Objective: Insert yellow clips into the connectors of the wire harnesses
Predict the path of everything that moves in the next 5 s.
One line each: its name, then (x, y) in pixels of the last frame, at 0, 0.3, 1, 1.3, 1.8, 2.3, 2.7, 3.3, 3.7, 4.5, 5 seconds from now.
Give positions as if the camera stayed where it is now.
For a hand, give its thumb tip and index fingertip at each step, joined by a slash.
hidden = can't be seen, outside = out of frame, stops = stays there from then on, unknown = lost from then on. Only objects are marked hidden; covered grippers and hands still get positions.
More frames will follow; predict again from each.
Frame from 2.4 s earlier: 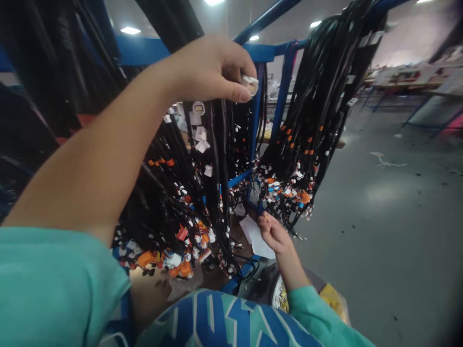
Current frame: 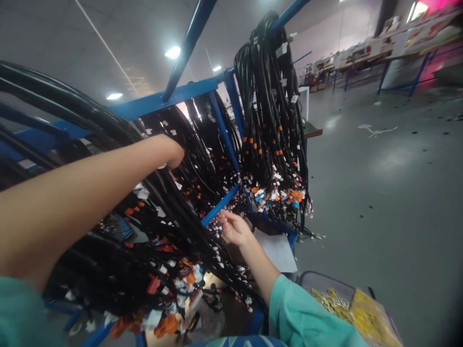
small yellow clip: (221, 214) (225, 220) (223, 205) (207, 183) (193, 173) (190, 170) (188, 169) (186, 172) (185, 177) hidden hidden
left hand: (173, 177)/(174, 168) (180, 189)/(181, 188) (185, 181)/(184, 181) (182, 182)/(184, 177) (182, 176)/(184, 180) (184, 174)/(186, 172) (184, 173)/(187, 171) (182, 174)/(184, 173) (181, 178)/(187, 177) (173, 186)/(171, 189) (174, 192)/(166, 194)
right hand: (220, 211)/(222, 212) (226, 217)/(227, 217) (222, 206)/(224, 202) (207, 181)/(210, 180) (192, 171)/(194, 172) (190, 168)/(191, 171) (189, 168)/(189, 171) (185, 170)/(187, 172) (181, 173)/(188, 177) (183, 192)/(184, 192) (162, 199)/(164, 189)

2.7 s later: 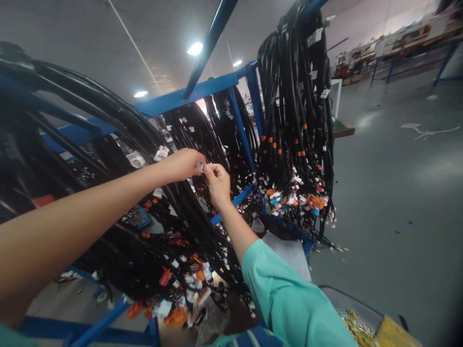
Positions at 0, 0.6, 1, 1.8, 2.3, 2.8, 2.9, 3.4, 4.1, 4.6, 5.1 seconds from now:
small yellow clip: hidden hidden hidden hidden hidden hidden hidden (224, 208) (209, 189) (210, 185) (199, 176)
left hand: (199, 170)/(202, 168) (198, 171)/(199, 170) (196, 175)/(202, 174) (188, 183)/(186, 186) (189, 188)/(181, 190) (195, 180)/(198, 176) (195, 179)/(198, 176) (196, 176)/(194, 172) (194, 179)/(195, 174) (195, 180)/(195, 173) (195, 181)/(197, 177)
right hand: (205, 165)/(204, 168) (201, 167)/(203, 169) (197, 170)/(203, 175) (197, 189)/(198, 189) (178, 194)/(180, 184) (197, 172)/(195, 181) (197, 170)/(196, 181) (227, 210)/(228, 206) (213, 191)/(210, 188) (207, 185)/(215, 185) (200, 177)/(203, 174)

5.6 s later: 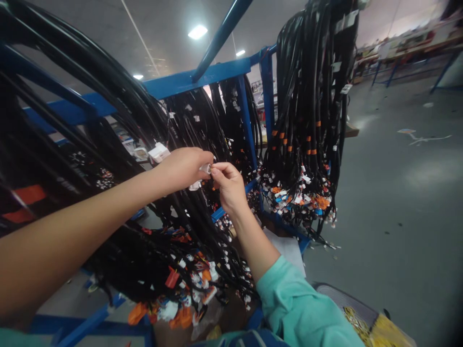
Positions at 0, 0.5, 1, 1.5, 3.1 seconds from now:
left hand: (206, 173)/(205, 170) (205, 168)/(204, 169) (205, 169)/(204, 166) (205, 169)/(204, 167) (209, 183)/(207, 179)
right hand: (212, 168)/(213, 168) (208, 167)/(213, 167) (208, 167)/(213, 167) (208, 166)/(214, 166) (274, 267)/(275, 264)

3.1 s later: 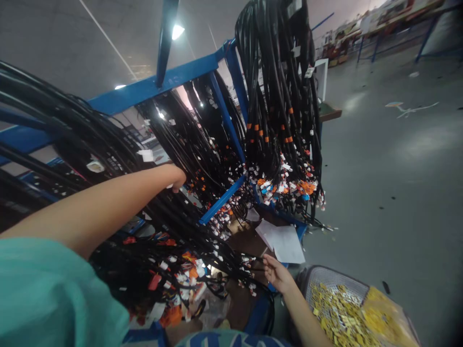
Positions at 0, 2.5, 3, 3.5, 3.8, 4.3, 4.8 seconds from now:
white harness connector: hidden hidden (185, 178) (189, 175) (193, 172) (190, 171) (186, 173)
small yellow clip: hidden hidden hidden (267, 208) (219, 196) (194, 170) (185, 172)
right hand: (264, 258)/(265, 255) (379, 313)/(377, 316) (386, 308)/(382, 312) (271, 213)/(272, 207) (219, 199)/(223, 194) (190, 168)/(198, 169) (184, 171)/(187, 167)

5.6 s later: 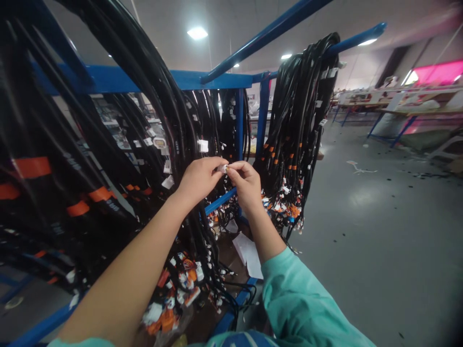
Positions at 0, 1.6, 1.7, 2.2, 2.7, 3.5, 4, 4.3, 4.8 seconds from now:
bundle of black wire harnesses: (181, 152) (183, 163) (185, 164) (193, 166) (188, 169) (181, 172) (182, 175) stops
left hand: (222, 170)/(229, 166) (164, 164)/(166, 162) (171, 151)/(179, 154) (178, 156)/(190, 159) (177, 179)/(191, 182) (186, 193)/(189, 187) (187, 190)/(186, 190) (189, 188)/(190, 187) (187, 185)/(189, 190)
right hand: (227, 169)/(228, 170) (181, 203)/(199, 168) (185, 199)/(197, 171) (213, 196)/(208, 187) (215, 192)/(209, 193) (185, 188)/(193, 171) (199, 188)/(196, 182) (201, 186)/(198, 183) (202, 181)/(197, 180)

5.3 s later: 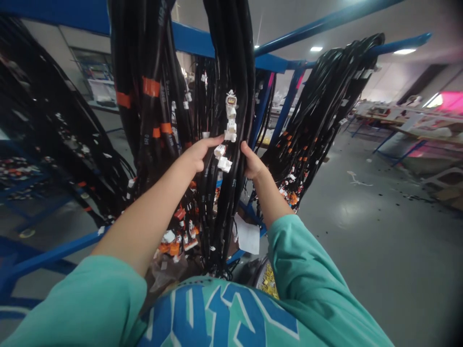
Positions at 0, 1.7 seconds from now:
bundle of black wire harnesses: (230, 135) (228, 157)
left hand: (225, 137)/(229, 143) (223, 170)/(220, 166)
right hand: (240, 140)/(225, 150) (234, 208)/(233, 194)

